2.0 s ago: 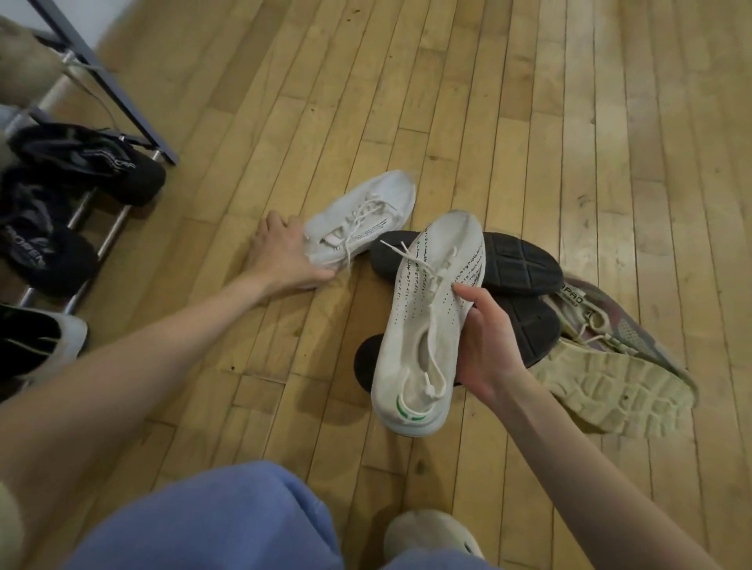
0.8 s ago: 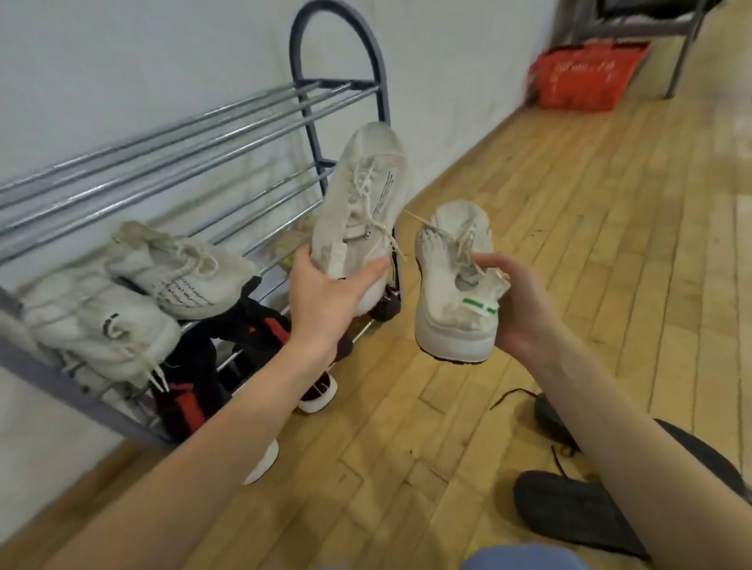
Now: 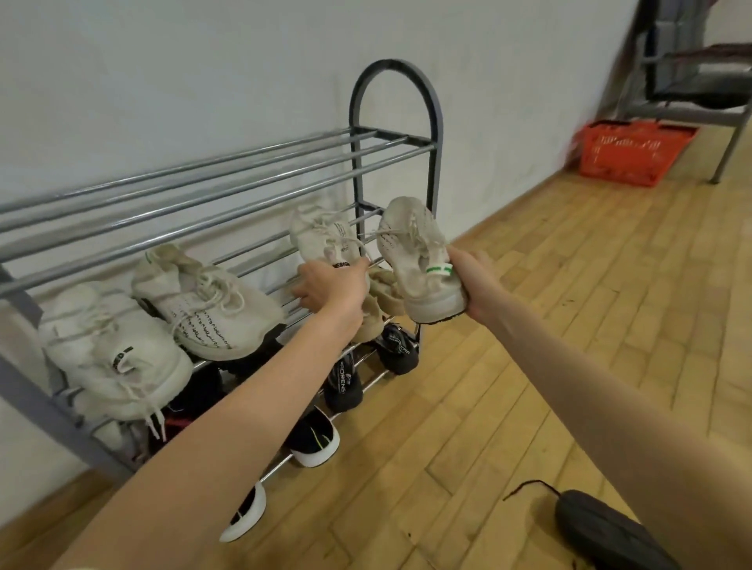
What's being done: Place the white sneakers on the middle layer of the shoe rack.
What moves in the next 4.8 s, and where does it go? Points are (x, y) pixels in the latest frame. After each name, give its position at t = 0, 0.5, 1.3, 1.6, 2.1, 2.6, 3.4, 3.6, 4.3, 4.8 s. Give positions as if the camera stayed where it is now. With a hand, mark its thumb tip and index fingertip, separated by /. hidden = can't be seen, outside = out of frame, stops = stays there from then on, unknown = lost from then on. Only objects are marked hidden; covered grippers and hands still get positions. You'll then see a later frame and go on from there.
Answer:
white sneaker with green heel stripe: (419, 259) (379, 213) (380, 221) (380, 221) (380, 221) (380, 221) (380, 221) (380, 221) (386, 221) (390, 218)
white sneaker with green heel stripe: (209, 306) (209, 306) (209, 306) (209, 306) (209, 306) (209, 306) (340, 285) (343, 280) (436, 286) (456, 282)
left hand: (369, 258)/(320, 268) (360, 240)/(321, 250) (365, 306)/(345, 287) (349, 307)/(335, 289) (296, 300)/(294, 281) (224, 319)/(225, 301) (262, 272)/(250, 257) (269, 283)/(253, 272) (385, 239)/(377, 209) (402, 261)/(386, 211)
right hand: (431, 255)/(434, 265) (393, 203)/(386, 215) (413, 295)/(414, 284) (387, 292)/(389, 278) (310, 290)/(307, 304) (260, 322)/(273, 314) (434, 276)/(419, 277) (422, 265)/(415, 278) (439, 284)/(438, 280) (459, 300)/(461, 292)

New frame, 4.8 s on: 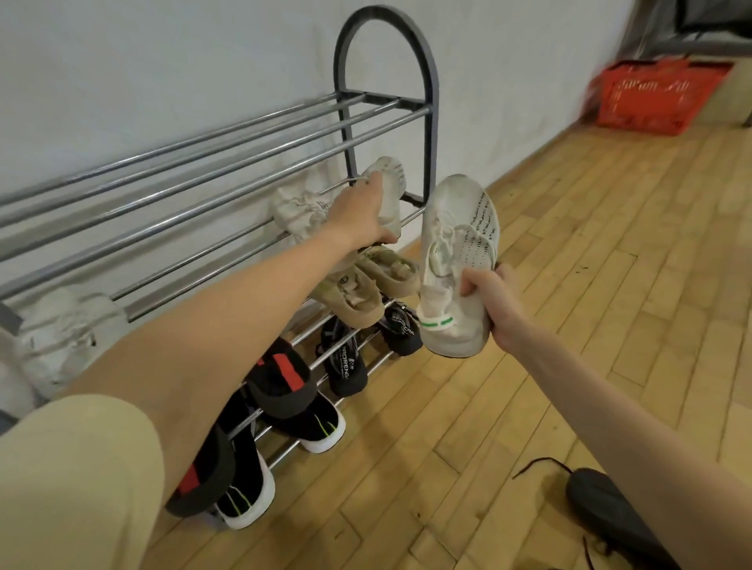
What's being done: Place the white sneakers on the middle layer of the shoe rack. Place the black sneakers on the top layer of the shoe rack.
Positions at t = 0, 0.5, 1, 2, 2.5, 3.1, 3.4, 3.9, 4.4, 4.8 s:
white sneaker with black label: (301, 212) (301, 212) (301, 212) (257, 243) (188, 310) (196, 310) stops
white sneaker with green heel stripe: (385, 194) (304, 199) (319, 197) (332, 221) stops
white sneaker with green heel stripe: (458, 266) (421, 239) (375, 186) (383, 207) stops
white sneaker with black label: (68, 335) (68, 335) (68, 335) (59, 359) (46, 373) (41, 414) stops
black sneaker with orange marks: outside outside outside outside outside outside outside outside (529, 544) (471, 553)
left hand: (398, 243)/(378, 188) (357, 257)/(330, 249) (378, 236)/(348, 205) (163, 412)/(129, 347) (148, 424)/(113, 363) (368, 472)/(377, 446) (467, 520)/(474, 507) (464, 513)/(469, 504) (462, 538)/outside (466, 537)/(464, 529)
right hand: (460, 288)/(463, 276) (440, 259)/(431, 246) (400, 180)/(395, 188) (215, 309)/(234, 265) (196, 390)/(202, 336) (445, 465)/(443, 424) outside/(562, 535) outside/(601, 505) (508, 566)/(551, 527) outside

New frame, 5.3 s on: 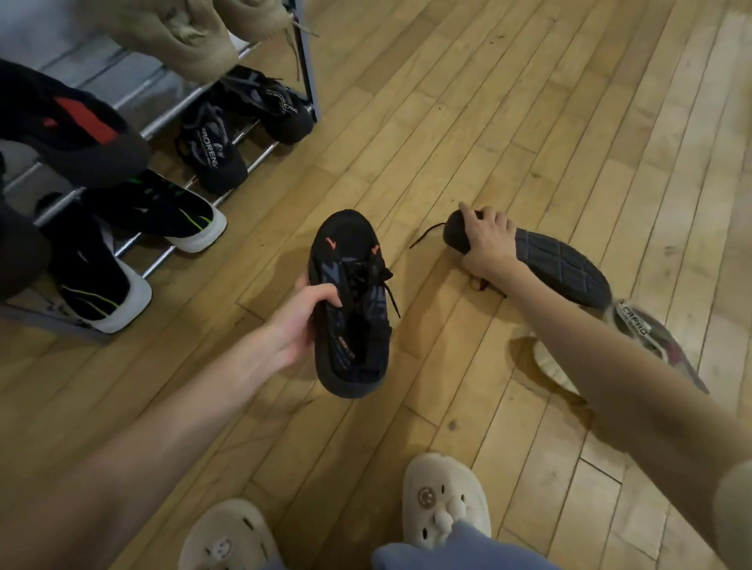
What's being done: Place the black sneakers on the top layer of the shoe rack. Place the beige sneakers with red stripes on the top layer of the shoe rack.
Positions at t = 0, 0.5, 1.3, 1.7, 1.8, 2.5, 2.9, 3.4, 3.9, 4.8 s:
black sneaker with orange marks: (350, 303) (266, 287) outside hidden hidden hidden hidden hidden hidden hidden
black sneaker with orange marks: (529, 261) (393, 229) outside hidden hidden outside stops
beige sneaker with red stripes: (558, 367) (558, 367) (558, 367) (558, 367) (558, 367) (558, 367) (558, 367) (558, 367) (611, 359) (433, 233)
beige sneaker with red stripes: (656, 341) (656, 341) (656, 341) (656, 341) (656, 341) (656, 341) (656, 341) (656, 341) (656, 341) (672, 380)
left hand: (343, 305)/(342, 277) (264, 285)/(258, 244) unknown
right hand: (467, 255)/(464, 202) (383, 218)/(446, 160) outside unknown

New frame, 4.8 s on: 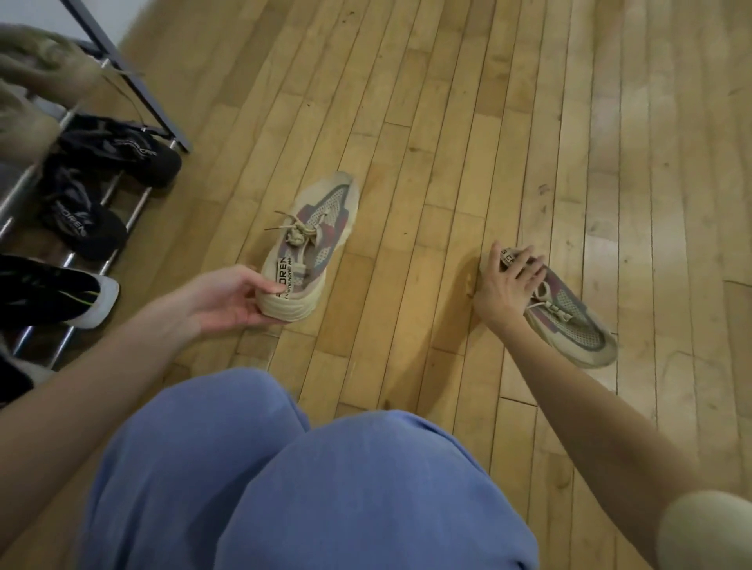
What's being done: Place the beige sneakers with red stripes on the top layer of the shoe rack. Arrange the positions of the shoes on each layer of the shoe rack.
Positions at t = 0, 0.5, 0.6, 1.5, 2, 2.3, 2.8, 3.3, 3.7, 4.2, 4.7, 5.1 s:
beige sneaker with red stripes: (309, 247) (216, 227) (171, 212) hidden hidden hidden hidden outside outside outside stops
beige sneaker with red stripes: (552, 309) (395, 253) (333, 236) hidden hidden hidden outside outside outside outside stops
left hand: (286, 294)/(296, 284) (206, 278)/(226, 268) (162, 277)/(182, 266) unknown
right hand: (492, 291)/(499, 243) (358, 293)/(358, 226) (326, 283)/(325, 209) unknown

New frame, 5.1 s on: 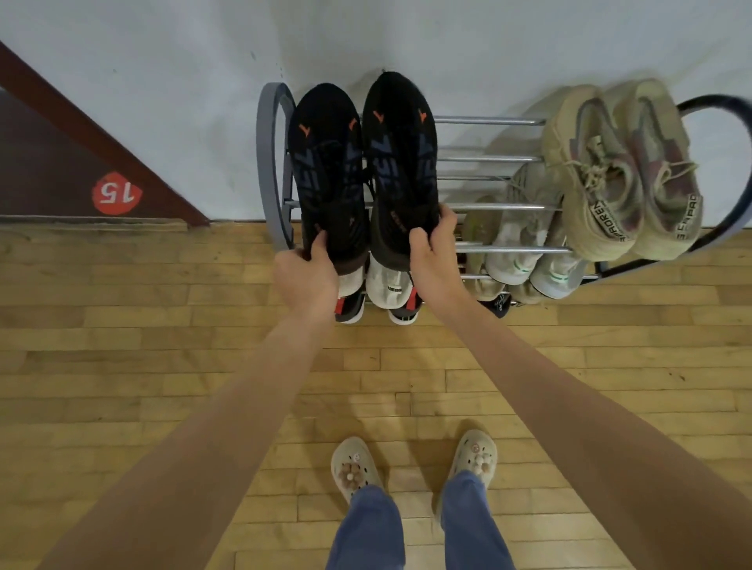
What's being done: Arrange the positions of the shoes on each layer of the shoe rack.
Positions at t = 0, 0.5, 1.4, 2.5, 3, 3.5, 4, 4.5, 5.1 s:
white sneaker with black label: (388, 284) (388, 284) (388, 284) (388, 284) (388, 284) (388, 284) (388, 284) (390, 255) (386, 240)
white sneaker with green heel stripe: (523, 226) (523, 226) (523, 226) (522, 228) (528, 217) (529, 213) (537, 208) stops
white sneaker with green heel stripe: (559, 264) (559, 264) (559, 264) (573, 248) (574, 227) (576, 223) (594, 220) stops
white sneaker with black label: (349, 280) (349, 280) (349, 280) (349, 280) (349, 280) (349, 280) (349, 280) (340, 252) (339, 240)
black sneaker with orange marks: (329, 176) (324, 178) (376, 291) stops
black sneaker with orange marks: (401, 170) (398, 172) (397, 191) stops
left hand: (321, 231)/(324, 249) (317, 231)/(320, 256) (483, 276)/(484, 270) (537, 274)/(544, 253) (540, 286)/(544, 251) (541, 288)/(547, 243) (392, 305)/(395, 297) (340, 294)/(337, 264) (337, 288)/(337, 262)
right hand: (410, 235)/(427, 207) (411, 240)/(415, 204) (532, 304)/(531, 298) (552, 287)/(575, 265) (560, 280)/(581, 259) (558, 284)/(593, 261) (421, 302)/(432, 282) (380, 298)/(394, 262) (377, 287)/(399, 241)

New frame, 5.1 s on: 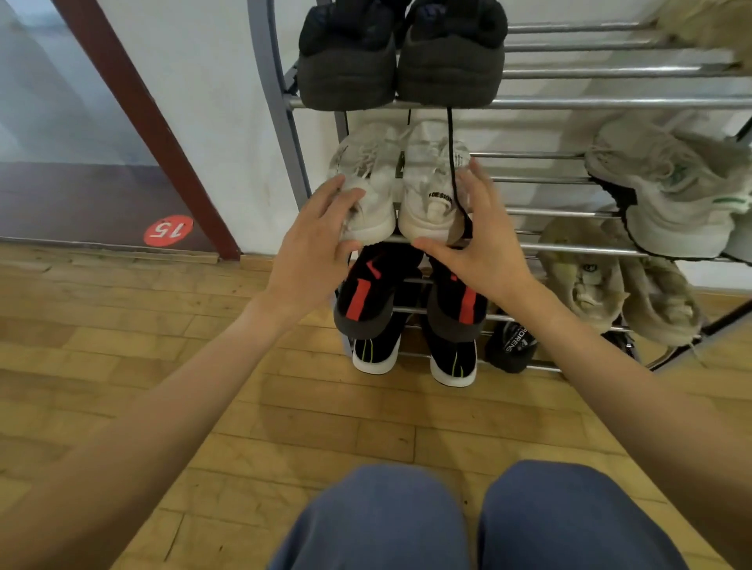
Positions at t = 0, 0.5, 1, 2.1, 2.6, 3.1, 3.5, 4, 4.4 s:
white sneaker with black label: (432, 182) (429, 200) stops
black sneaker with red heel stripe: (370, 291) (374, 286) (373, 279) (371, 266) stops
black sneaker with red heel stripe: (457, 300) (455, 289) (453, 283) (429, 267) stops
small tan sneaker: (660, 296) (660, 296) (660, 296) (660, 296) (660, 296) (658, 283) (654, 276) stops
small black sneaker with white lettering: (512, 344) (512, 344) (512, 344) (512, 344) (512, 344) (512, 344) (512, 344) (538, 338) (564, 342)
left hand: (355, 241)/(358, 191) (369, 330)/(343, 290) (390, 320)/(356, 315) (401, 329)/(381, 302) (582, 341)/(583, 285) (610, 319)/(603, 281) (518, 385)/(531, 354) (506, 371)/(523, 334) (564, 383)/(555, 351)
right hand: (414, 238)/(452, 173) (436, 343)/(455, 286) (431, 339)/(449, 297) (457, 328)/(469, 288) (639, 330)/(674, 299) (640, 320)/(665, 294) (587, 389)/(616, 355) (571, 368)/(599, 340) (580, 374)/(615, 348)

